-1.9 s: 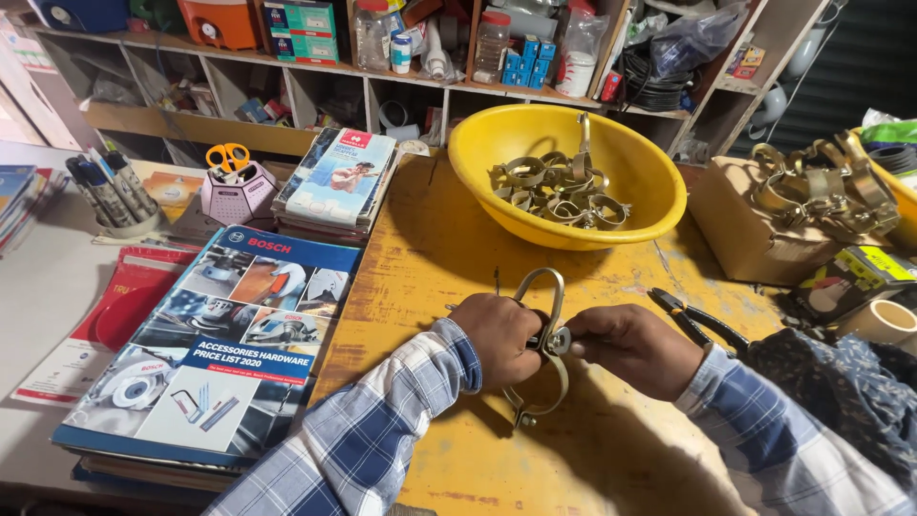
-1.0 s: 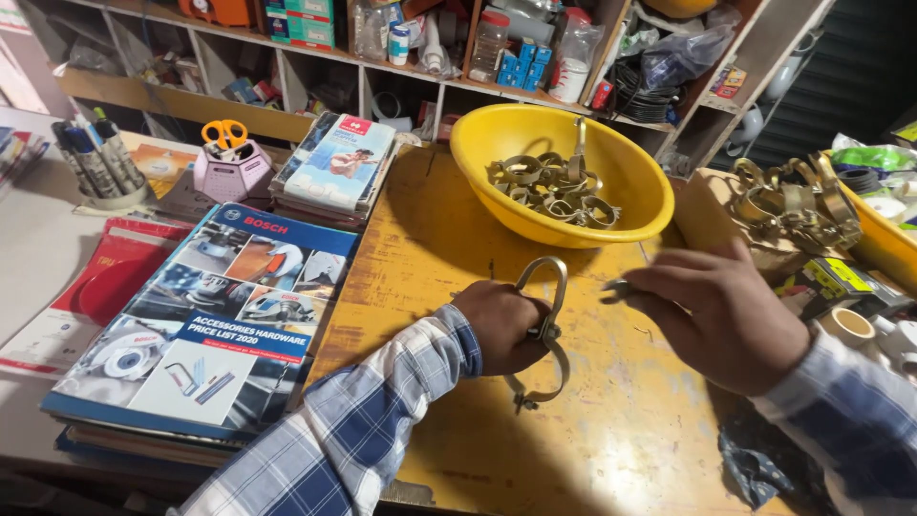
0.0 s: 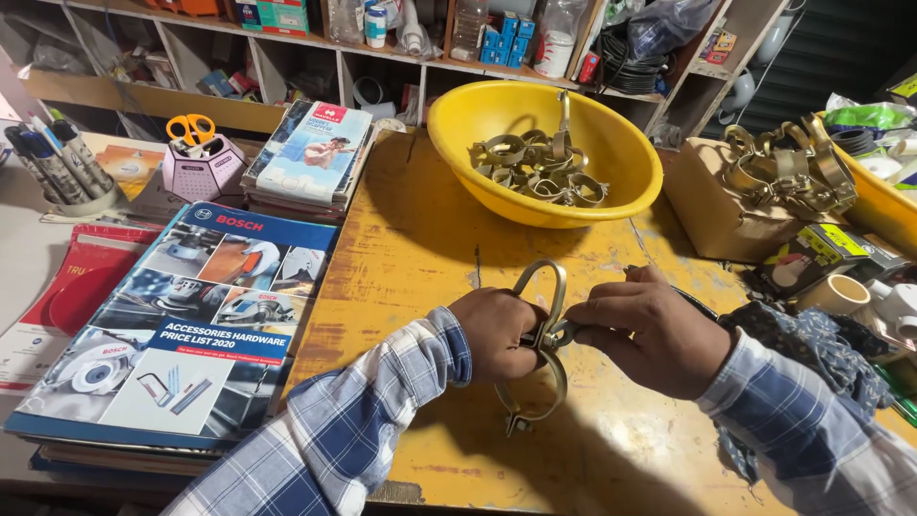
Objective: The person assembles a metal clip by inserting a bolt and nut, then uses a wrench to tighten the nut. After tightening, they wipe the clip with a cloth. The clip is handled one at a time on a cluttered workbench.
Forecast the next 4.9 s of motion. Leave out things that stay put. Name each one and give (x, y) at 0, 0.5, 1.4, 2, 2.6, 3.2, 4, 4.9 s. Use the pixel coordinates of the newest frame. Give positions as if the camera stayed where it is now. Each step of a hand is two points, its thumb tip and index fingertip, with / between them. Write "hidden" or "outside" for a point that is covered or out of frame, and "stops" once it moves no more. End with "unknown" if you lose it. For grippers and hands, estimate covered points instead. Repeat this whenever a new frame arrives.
brass pipe clip with hook: (546, 341) (547, 343) (552, 352) (541, 324) (543, 328) (536, 317) (538, 318) (537, 331)
steel open-end wrench: (590, 333) (585, 339) (596, 319) (606, 302) (589, 337) (563, 316) (571, 320) (565, 330)
dark steel open-end wrench: (526, 340) (529, 342) (539, 348) (525, 322) (486, 311) (477, 304) (481, 307) (523, 332)
left hand: (528, 355)/(525, 343) (529, 358)/(521, 352) (546, 365)/(530, 363) (540, 335)/(515, 335) (529, 342)/(527, 330) (529, 322)/(512, 322) (535, 324)/(527, 322) (543, 339)/(516, 340)
right hand: (579, 339)/(568, 324) (576, 348)/(565, 334) (595, 359)/(581, 341) (597, 324)/(561, 311) (585, 347)/(574, 335) (597, 333)/(566, 303) (590, 335)/(578, 317) (583, 350)/(570, 332)

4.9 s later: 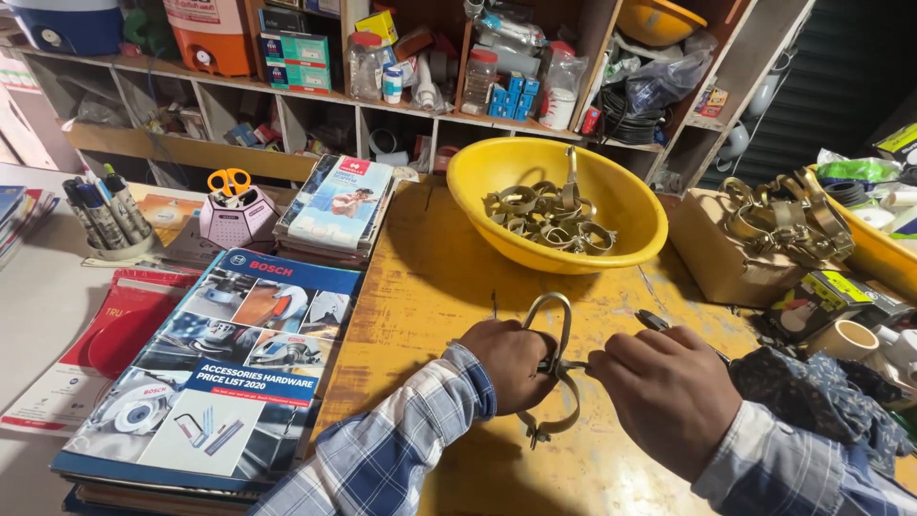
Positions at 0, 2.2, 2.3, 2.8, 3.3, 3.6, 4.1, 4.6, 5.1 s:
brass pipe clip with hook: (556, 367) (544, 339) (542, 336) (535, 335) stops
steel open-end wrench: (585, 365) hidden hidden (573, 334) (573, 336) (586, 331) (578, 331) (573, 332) (583, 332)
dark steel open-end wrench: (543, 367) (489, 333) (486, 331) (478, 331) stops
left hand: (562, 375)/(536, 375) (537, 348)/(525, 344) (536, 347)/(521, 344) (527, 348)/(515, 342) (529, 354)/(517, 342) (528, 356)/(516, 347) (526, 351)/(512, 343) (525, 353)/(513, 341) (525, 351)/(507, 347)
right hand: (603, 385)/(590, 368) (805, 356)/(787, 333) (719, 361)/(702, 337) (542, 344)/(548, 330) (546, 346)/(558, 335) (547, 350)/(557, 325) (552, 343)/(559, 328) (551, 343)/(558, 333) (558, 336)/(564, 324)

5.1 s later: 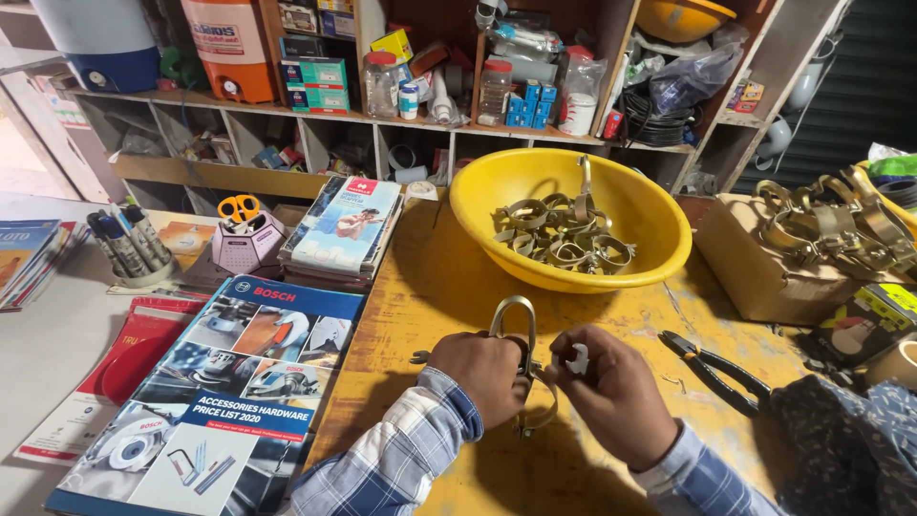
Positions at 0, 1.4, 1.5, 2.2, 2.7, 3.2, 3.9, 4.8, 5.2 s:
brass pipe clip with hook: (530, 365) (568, 352) (579, 358) (597, 371) (544, 425) (540, 430) (547, 423) stops
steel open-end wrench: (580, 364) (625, 350) (627, 348) (650, 391) (643, 370) (606, 361) (604, 361) (605, 373) (606, 376)
dark steel open-end wrench: (470, 365) (497, 338) (494, 353) (537, 379) (514, 346) (516, 343) (523, 354) stops
left hand: (519, 384)/(501, 378) (522, 359)/(506, 358) (511, 373)/(493, 366) (585, 399)/(594, 361) (567, 353)/(575, 345) (547, 352)/(544, 359) (524, 368)/(529, 350) (534, 362)/(540, 352) (538, 362)/(541, 353)
right hand: (552, 369)/(560, 355) (584, 362)/(578, 354) (590, 363)/(583, 357) (619, 325)/(610, 365) (593, 365)/(592, 378) (564, 369)/(561, 372) (573, 365)/(566, 358) (566, 363)/(564, 360) (565, 363)/(564, 364)

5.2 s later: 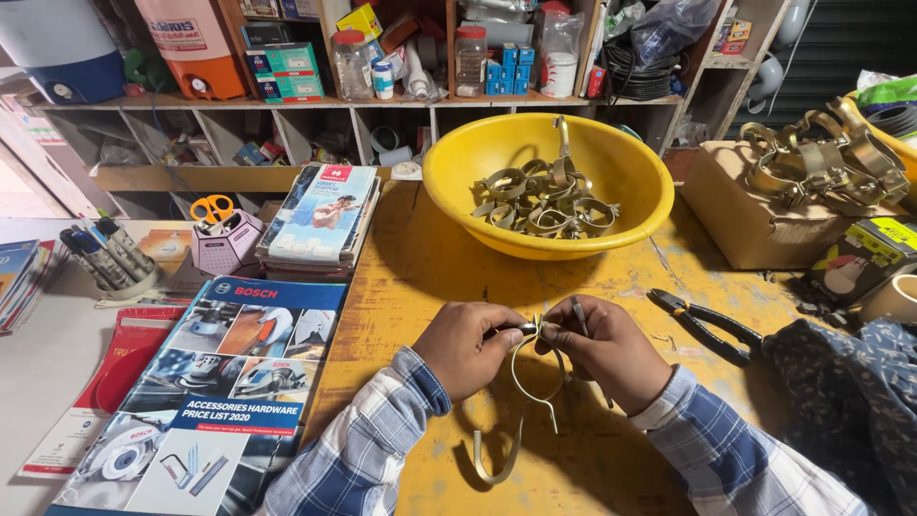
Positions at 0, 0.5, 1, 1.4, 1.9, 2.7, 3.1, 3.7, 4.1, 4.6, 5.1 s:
brass pipe clip with hook: (527, 393) (526, 393) (521, 395) (523, 397) (523, 402) (520, 401) (520, 402) (518, 401) (510, 398) stops
steel open-end wrench: (589, 341) (594, 347) (588, 347) (611, 351) (603, 341) (595, 341) (593, 342) (600, 361) (602, 372) (602, 377) (576, 343)
left hand: (517, 335)/(520, 325) (526, 328)/(520, 312) (530, 341)/(519, 320) (523, 344)/(519, 320) (536, 348)/(531, 326) stops
right hand: (547, 333)/(546, 334) (549, 324)/(544, 325) (547, 324)/(546, 325) (583, 297)/(560, 308) (580, 324)/(565, 328) (570, 344)/(568, 339) (568, 343)/(568, 353) (564, 344)/(572, 359) (564, 342)/(568, 363) (563, 344)/(561, 364) (566, 353)/(571, 367)

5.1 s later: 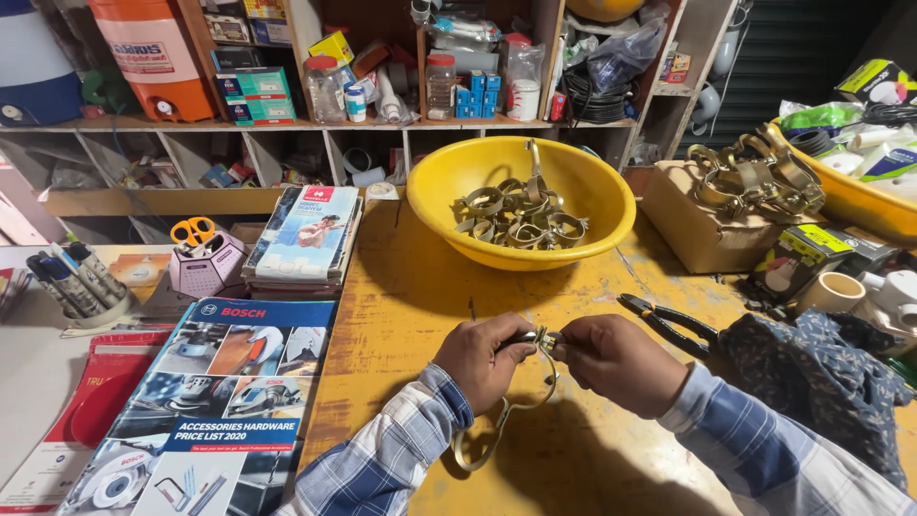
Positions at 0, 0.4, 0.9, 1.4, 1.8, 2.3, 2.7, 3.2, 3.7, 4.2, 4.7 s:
steel open-end wrench: (566, 344) (559, 344) (605, 383) (600, 382) (599, 371) (597, 359) (601, 352) (597, 344) (600, 373) (591, 359) (564, 343)
right hand: (558, 353)/(563, 366) (582, 362)/(568, 342) (576, 348)/(577, 373) (567, 352)/(562, 372) (585, 358)/(578, 342) (556, 341)/(556, 352) (556, 347)/(557, 357) (562, 357)/(570, 356) (597, 375)/(581, 379) (580, 368)/(566, 359) (585, 371)/(570, 346)

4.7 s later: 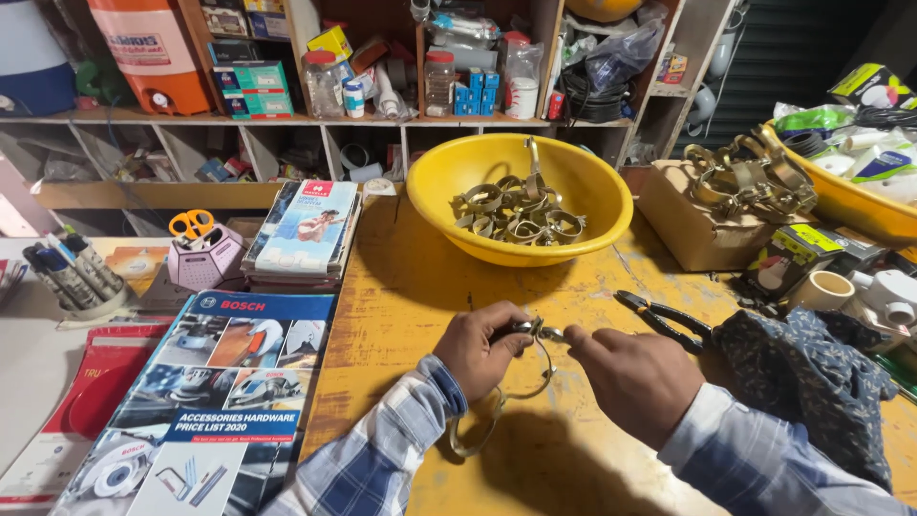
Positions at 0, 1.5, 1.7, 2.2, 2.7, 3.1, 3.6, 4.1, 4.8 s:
brass pipe clip with hook: (506, 393) (506, 405) (514, 398) stops
steel open-end wrench: (560, 335) (566, 348) (559, 348) (571, 348) (574, 352) (578, 353) (615, 382) (593, 350) (579, 344)
dark steel open-end wrench: (510, 328) (516, 342) (518, 338) (522, 330) (532, 336) (533, 336) (540, 339) (533, 338) (528, 335)
left hand: (528, 337)/(529, 325) (535, 356)/(534, 347) (534, 346)/(526, 337) (536, 337)/(531, 321) (542, 345)/(537, 331) (543, 345)/(538, 330) (547, 350)/(547, 331) (546, 347)/(544, 333) (541, 347)/(537, 332)
right hand: (581, 362)/(566, 338) (601, 366)/(580, 336) (576, 363)/(577, 353) (575, 358)/(562, 365) (575, 358)/(568, 367) (579, 360)/(569, 371) (586, 353)/(589, 381) (581, 359)/(584, 359) (583, 352)/(581, 368)

